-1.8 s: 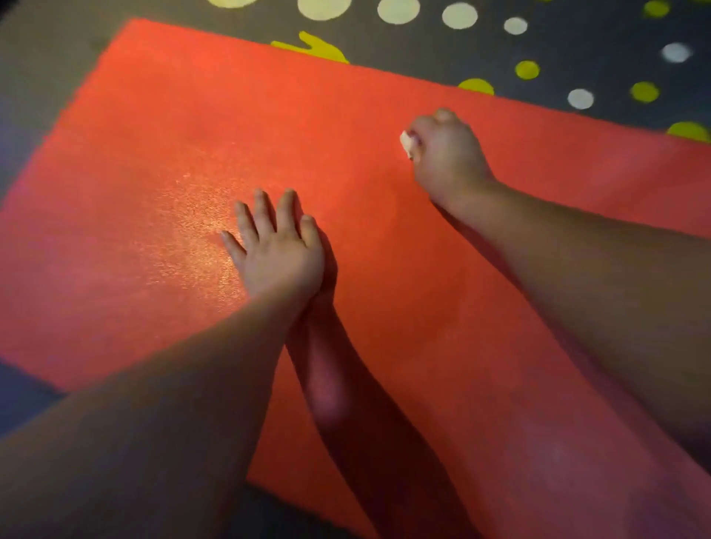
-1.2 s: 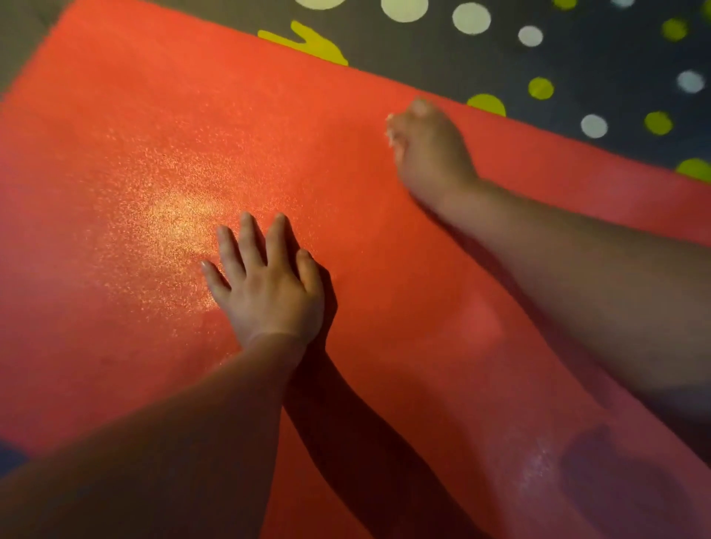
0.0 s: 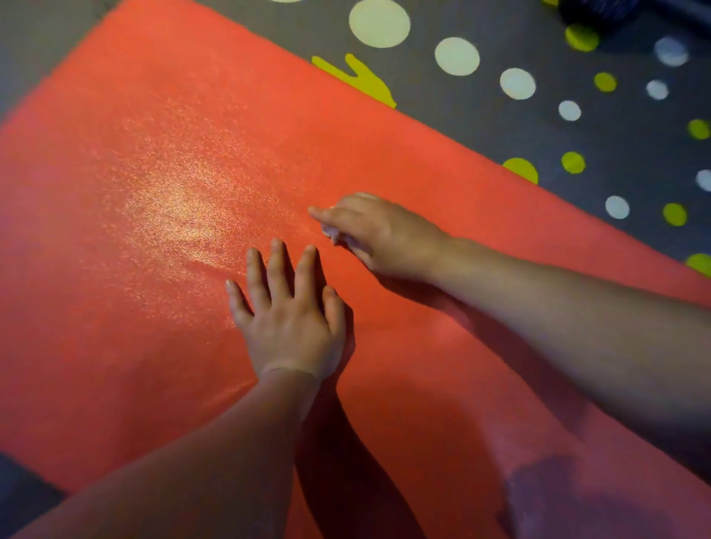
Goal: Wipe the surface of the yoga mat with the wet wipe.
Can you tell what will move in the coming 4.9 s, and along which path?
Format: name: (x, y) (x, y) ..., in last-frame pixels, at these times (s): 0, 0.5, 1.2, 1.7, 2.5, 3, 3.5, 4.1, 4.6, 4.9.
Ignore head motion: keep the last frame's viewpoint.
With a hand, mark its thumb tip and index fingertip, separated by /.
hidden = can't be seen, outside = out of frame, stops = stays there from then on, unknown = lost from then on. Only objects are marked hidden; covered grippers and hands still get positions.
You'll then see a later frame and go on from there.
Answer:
crumpled white wet wipe: (330, 231) (309, 205) (374, 103) (357, 96) (274, 133) (357, 127) (397, 228) (387, 304) (205, 473) (328, 312)
left hand: (325, 292)/(304, 250) (326, 293)/(305, 250) (327, 293)/(304, 250) (327, 292)/(305, 250) (327, 292)/(305, 249) (326, 292)/(305, 250) (317, 292)/(304, 251) (255, 360)/(259, 308) (136, 408)/(145, 360) (126, 423)/(134, 371)
right hand: (342, 237)/(317, 224) (320, 219)/(315, 221) (381, 108)/(371, 112) (364, 99)/(359, 107) (283, 133)/(283, 141) (376, 130)/(360, 129) (413, 235)/(396, 229) (401, 317)/(389, 304) (216, 493)/(221, 466) (336, 332)/(334, 309)

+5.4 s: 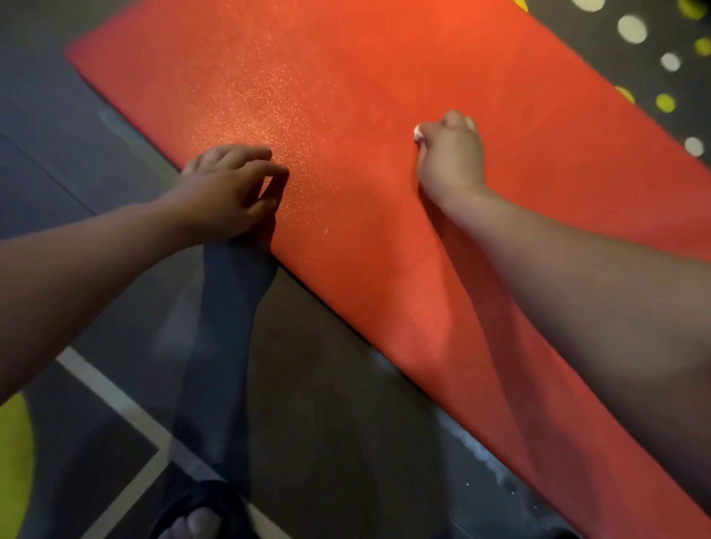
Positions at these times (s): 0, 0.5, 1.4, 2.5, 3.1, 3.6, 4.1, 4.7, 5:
crumpled white wet wipe: (419, 133) (362, 187) (569, 116) (563, 69) (524, 69) (521, 146) (448, 165) (439, 203) (436, 195)
left hand: (273, 200)/(283, 161) (260, 205)/(272, 168) (427, 200)/(428, 114) (384, 180)/(423, 113) (414, 202)/(432, 115) (423, 200)/(438, 114) (370, 139)/(381, 116) (363, 138)/(379, 110) (361, 135)/(378, 110)
right hand: (427, 141)/(417, 139) (374, 193)/(364, 187) (574, 124)/(562, 121) (576, 78)/(562, 77) (536, 79)/(521, 78) (526, 156)/(519, 143) (450, 188)/(447, 170) (453, 200)/(458, 194) (431, 200)/(445, 199)

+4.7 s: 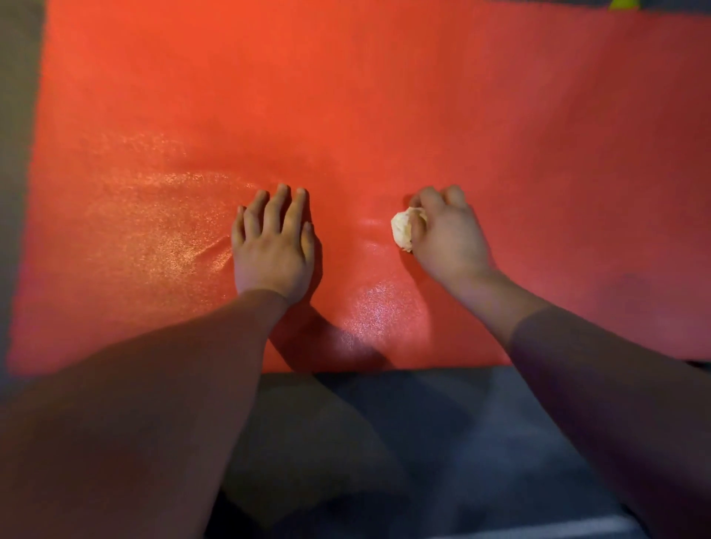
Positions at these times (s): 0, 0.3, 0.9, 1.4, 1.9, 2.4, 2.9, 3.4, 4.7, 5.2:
crumpled white wet wipe: (405, 229) (398, 224) (408, 266) (427, 286) (461, 322) (460, 345) (369, 180) (339, 144) (315, 92) (377, 61)
left hand: (304, 227)/(295, 192) (301, 227)/(294, 193) (300, 228)/(295, 192) (291, 277)/(271, 236) (291, 284)/(271, 240) (290, 282)/(271, 239) stops
right hand: (415, 220)/(413, 209) (398, 233)/(406, 221) (421, 275)/(415, 263) (440, 296)/(431, 287) (473, 336)/(465, 328) (469, 361)/(462, 352) (385, 185)/(378, 186) (357, 148)/(349, 148) (334, 103)/(318, 98) (392, 71)/(387, 65)

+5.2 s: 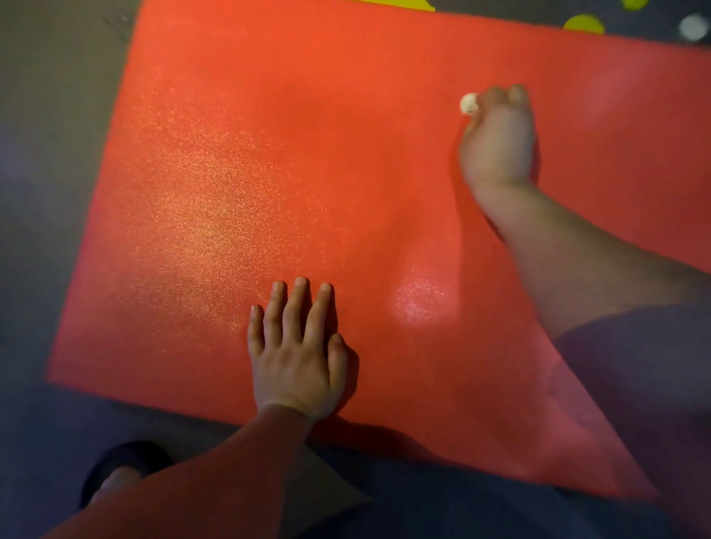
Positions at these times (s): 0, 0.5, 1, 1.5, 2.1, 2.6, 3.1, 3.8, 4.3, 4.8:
crumpled white wet wipe: (470, 104) (418, 184) (443, 255) (370, 411) (333, 316) (305, 343) (282, 281) (234, 351) (293, 401) (444, 448)
left hand: (331, 335)/(318, 285) (330, 334)/(318, 286) (334, 338)/(320, 288) (256, 348)/(260, 295) (172, 371)/(187, 344) (174, 406)/(185, 340) (153, 416)/(180, 358) (154, 423)/(182, 369) (176, 430)/(202, 385) (208, 427)/(231, 386)
right hand: (487, 119)/(480, 108) (437, 197)/(418, 183) (465, 266)/(447, 258) (388, 422)/(371, 410) (348, 325)/(349, 319) (321, 357)/(310, 346) (296, 288)/(296, 279) (244, 366)/(242, 354) (299, 424)/(299, 415) (437, 471)/(443, 469)

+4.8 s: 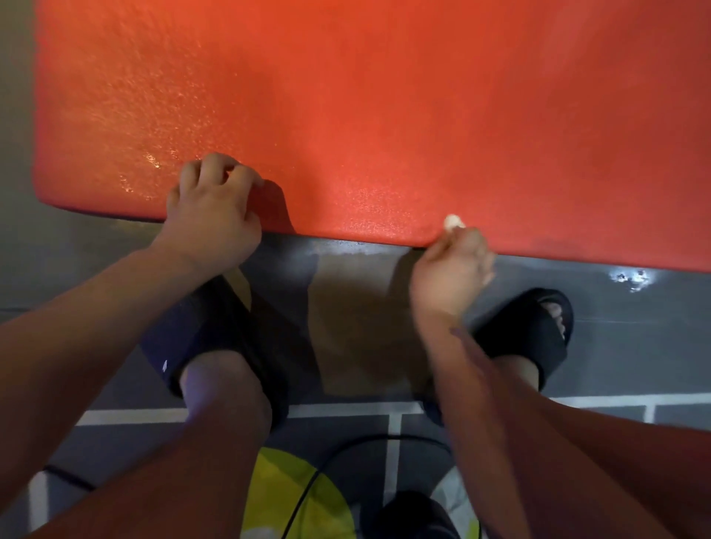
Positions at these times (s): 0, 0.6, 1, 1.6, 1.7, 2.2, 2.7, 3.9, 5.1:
crumpled white wet wipe: (453, 223) (361, 131) (222, 123) (145, 203) (134, 117) (94, 138) (61, 142) (51, 109) (207, 5)
left hand: (244, 213)/(255, 185) (194, 207)/(201, 171) (99, 205)/(95, 173) (67, 214)/(77, 179) (67, 215)/(79, 180) (28, 226)/(38, 194) (5, 217)/(26, 188) outside/(26, 138) (118, 128)/(146, 126)
right hand: (449, 241)/(451, 243) (371, 155)/(370, 145) (245, 143)/(229, 134) (173, 197)/(164, 202) (160, 119)/(151, 120) (100, 124)/(120, 133) (74, 135)/(81, 132) (77, 110)/(76, 110) outside

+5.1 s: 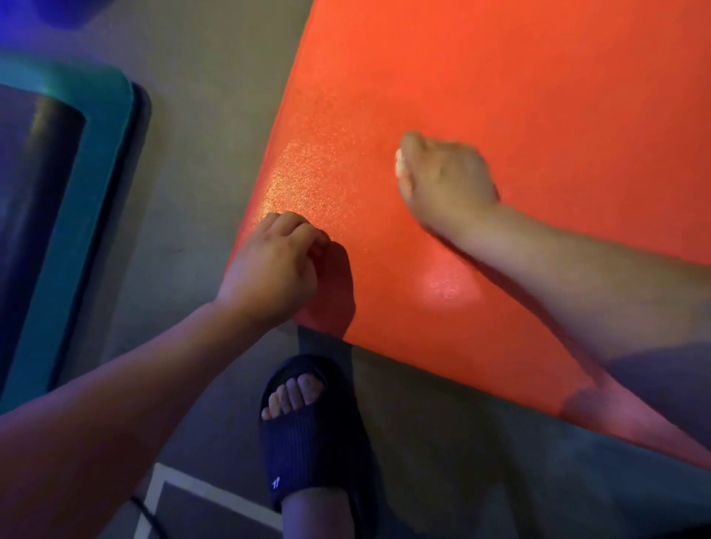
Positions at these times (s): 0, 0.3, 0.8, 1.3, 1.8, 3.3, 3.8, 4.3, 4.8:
crumpled white wet wipe: (400, 163) (455, 141) (514, 138) (541, 158) (595, 259) (640, 166) (696, 165) (680, 177) outside
left hand: (301, 259)/(320, 253) (321, 253)/(334, 242) (420, 280)/(399, 213) (408, 295)/(397, 207) (418, 308)/(406, 224) (452, 332)/(450, 222) (482, 259)/(478, 193) (475, 267)/(491, 160) (473, 266)/(497, 160)
right hand: (405, 161)/(412, 154) (461, 140)/(470, 130) (532, 144)/(528, 140) (560, 163)/(559, 155) (619, 276)/(621, 267) (659, 180)/(653, 167) (706, 181)/(705, 172) (693, 184)/(696, 175) outside

